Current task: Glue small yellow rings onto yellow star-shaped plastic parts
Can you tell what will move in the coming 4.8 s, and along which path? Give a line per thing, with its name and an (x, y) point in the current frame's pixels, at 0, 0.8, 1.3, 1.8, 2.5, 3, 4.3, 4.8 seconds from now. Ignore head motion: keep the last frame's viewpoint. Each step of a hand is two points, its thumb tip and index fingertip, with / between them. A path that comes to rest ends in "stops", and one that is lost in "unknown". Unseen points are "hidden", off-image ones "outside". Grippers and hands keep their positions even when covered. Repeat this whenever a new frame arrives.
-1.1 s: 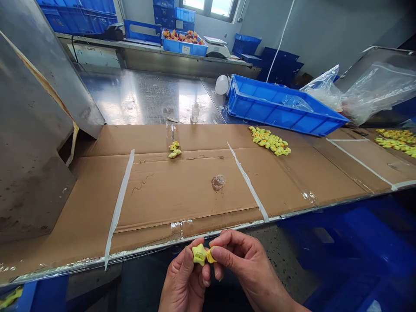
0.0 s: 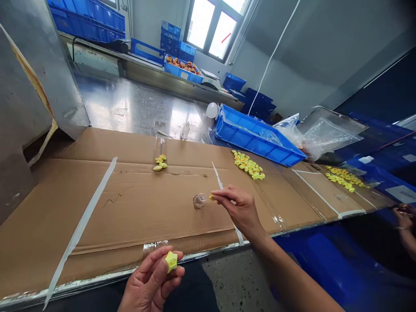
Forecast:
small yellow-orange ring: (211, 197) (202, 196) (202, 197) (202, 197) (202, 195) (206, 196) (206, 196) (209, 196)
right hand: (215, 196)/(212, 196) (204, 193)/(203, 194) (204, 194)/(203, 196) (204, 192)/(203, 197) (204, 191)/(203, 195) (206, 192)/(205, 196) (208, 191)/(207, 194) (210, 191)/(210, 194)

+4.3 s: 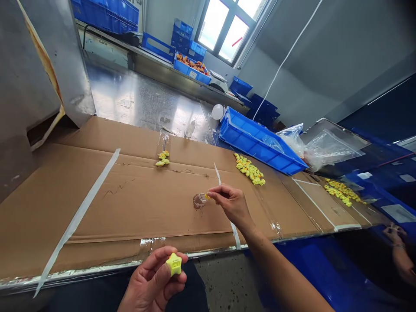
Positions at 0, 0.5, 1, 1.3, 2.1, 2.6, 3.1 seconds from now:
yellow star-shaped plastic part: (174, 264) (173, 264) (181, 261) (181, 265) (180, 268) (179, 272) (176, 272)
small yellow-orange ring: (208, 196) (211, 196) (215, 221) (193, 257) (184, 259) (183, 266) (183, 262)
left hand: (177, 262)/(175, 250) (177, 262)/(174, 251) (182, 258)/(181, 247) (180, 262)/(182, 250) (177, 264)/(182, 251) (179, 267)/(182, 259) (177, 265)/(179, 256)
right hand: (210, 191)/(209, 193) (212, 191)/(211, 194) (216, 217)/(216, 219) (193, 250)/(192, 253) (184, 255)/(183, 257) (184, 263)/(182, 266) (182, 263)/(179, 259)

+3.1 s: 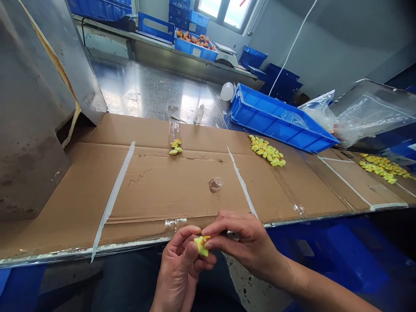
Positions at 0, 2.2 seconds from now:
yellow star-shaped plastic part: (201, 246) (193, 255)
small yellow-orange ring: (206, 238) (196, 249)
left hand: (201, 240)/(202, 233) (194, 257)/(194, 241)
right hand: (206, 239)/(202, 235) (214, 243)/(201, 228)

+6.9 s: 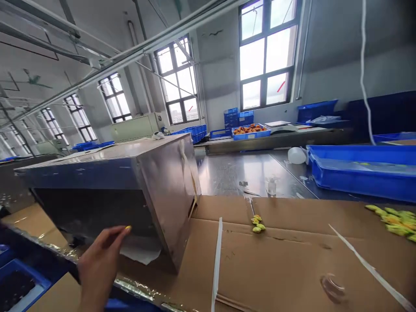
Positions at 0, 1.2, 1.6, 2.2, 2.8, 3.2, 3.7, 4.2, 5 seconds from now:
yellow star-shaped plastic part: (128, 229) hidden hidden outside outside outside outside outside outside
small yellow-orange ring: hidden hidden outside outside outside outside outside (340, 276) (337, 280)
left hand: (128, 223)/(127, 221) (262, 236)/(258, 236) unknown

